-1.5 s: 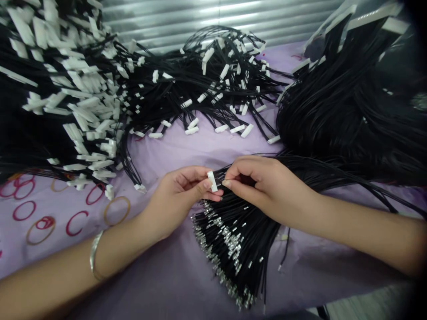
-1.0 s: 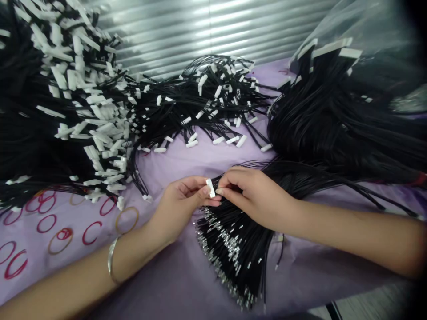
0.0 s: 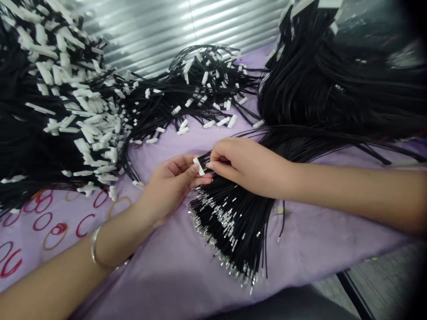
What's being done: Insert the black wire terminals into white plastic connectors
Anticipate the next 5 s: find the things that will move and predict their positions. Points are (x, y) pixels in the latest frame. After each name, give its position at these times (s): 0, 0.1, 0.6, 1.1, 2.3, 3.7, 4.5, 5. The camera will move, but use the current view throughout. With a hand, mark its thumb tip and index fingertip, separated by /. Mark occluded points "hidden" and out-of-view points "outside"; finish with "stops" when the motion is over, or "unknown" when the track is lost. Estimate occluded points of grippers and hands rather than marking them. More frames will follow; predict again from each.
white plastic connector with black wires: (199, 166) (199, 167) (199, 167) (200, 166) (200, 166) (201, 133) (199, 145) (204, 176)
small bunch of black terminal wires: hidden hidden hidden hidden hidden hidden (238, 193) (221, 186)
left hand: (207, 166)/(208, 164) (207, 165)/(207, 163) (207, 164)/(206, 163) (208, 166)/(208, 161) (208, 164)/(207, 163) (205, 136)/(204, 135) (204, 145)/(201, 145) (214, 176)/(213, 174)
right hand: (209, 164)/(218, 171) (209, 163)/(216, 168) (212, 165)/(216, 169) (208, 164)/(213, 167) (207, 163)/(212, 170) (232, 187)/(239, 191) (241, 199)/(240, 207) (225, 180)/(229, 190)

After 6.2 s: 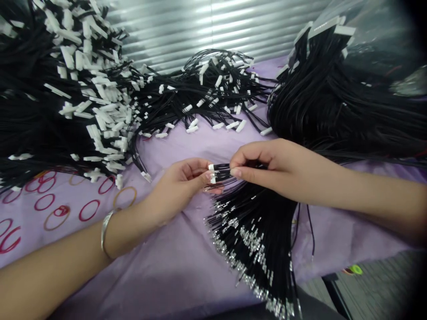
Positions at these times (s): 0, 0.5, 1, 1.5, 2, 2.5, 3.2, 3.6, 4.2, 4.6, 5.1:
right hand: (230, 174)/(232, 182) (232, 176)/(235, 180) (232, 174)/(236, 186) (236, 176)/(238, 185) (238, 176)/(243, 186) (235, 175)/(241, 185) (234, 175)/(236, 182) (234, 176)/(235, 182) (235, 174)/(236, 180) stops

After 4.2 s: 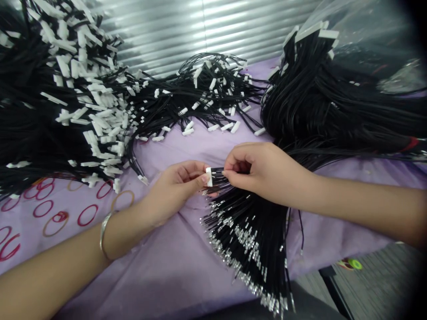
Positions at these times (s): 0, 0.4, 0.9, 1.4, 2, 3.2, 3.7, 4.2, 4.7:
right hand: (229, 175)/(230, 181) (229, 175)/(230, 180) (228, 174)/(229, 179) (221, 176)/(227, 178) (220, 172)/(224, 174) (219, 173)/(220, 178) (222, 183)/(227, 176) (219, 177)/(221, 177) (228, 170)/(229, 180)

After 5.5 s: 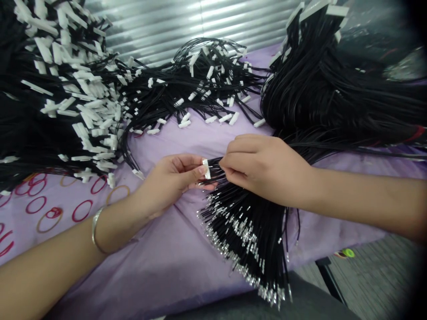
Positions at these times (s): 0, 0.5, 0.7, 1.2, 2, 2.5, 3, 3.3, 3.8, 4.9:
left hand: (216, 170)/(216, 168) (216, 168)/(213, 167) (216, 170)/(214, 168) (209, 162)/(210, 163) (212, 167)/(212, 165) (213, 167)/(212, 166) (212, 166)/(213, 165) (209, 165)/(212, 164) (209, 167)/(211, 164) (210, 169)/(211, 165)
right hand: (222, 166)/(227, 173) (219, 168)/(230, 174) (217, 169)/(228, 174) (219, 175)/(222, 174) (226, 168)/(225, 174) (225, 167)/(227, 174) (223, 166)/(230, 175) (220, 169)/(221, 176) (226, 166)/(229, 173) (220, 167)/(225, 171)

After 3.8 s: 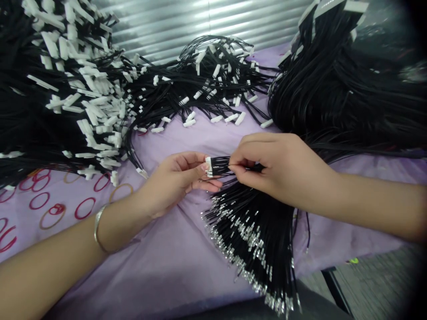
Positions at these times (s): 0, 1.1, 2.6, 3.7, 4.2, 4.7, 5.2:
right hand: (233, 167)/(236, 175) (227, 168)/(231, 172) (226, 171)/(232, 176) (217, 172)/(223, 176) (222, 177)/(224, 176) (230, 164)/(228, 164) (227, 171)/(231, 174)

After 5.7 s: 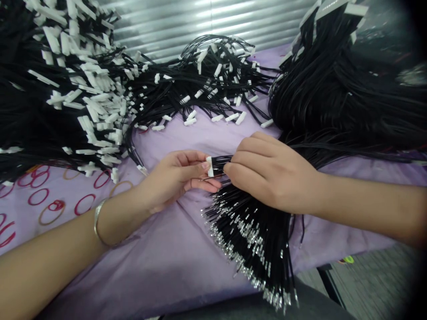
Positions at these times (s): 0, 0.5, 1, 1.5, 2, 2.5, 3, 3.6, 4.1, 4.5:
small bunch of black terminal wires: (221, 173) (220, 176) (220, 177) (220, 176) (219, 176) (219, 176) (217, 178) (214, 171) (225, 162) (223, 165)
left hand: (214, 168)/(216, 166) (214, 172)/(218, 173) (217, 174)/(217, 176) (215, 173)/(218, 175) (215, 174)/(217, 174) (217, 173)/(216, 176) (215, 172)/(215, 174) (213, 167)/(213, 166) (214, 167)/(217, 165) (215, 168)/(218, 165)
right hand: (229, 174)/(234, 177) (231, 179)/(239, 181) (231, 182)/(240, 184) (231, 181)/(238, 181) (229, 181)/(239, 183) (228, 178)/(238, 180) (221, 180)/(232, 180) (221, 181)/(222, 181) (240, 150)/(234, 154) (232, 159)/(232, 161)

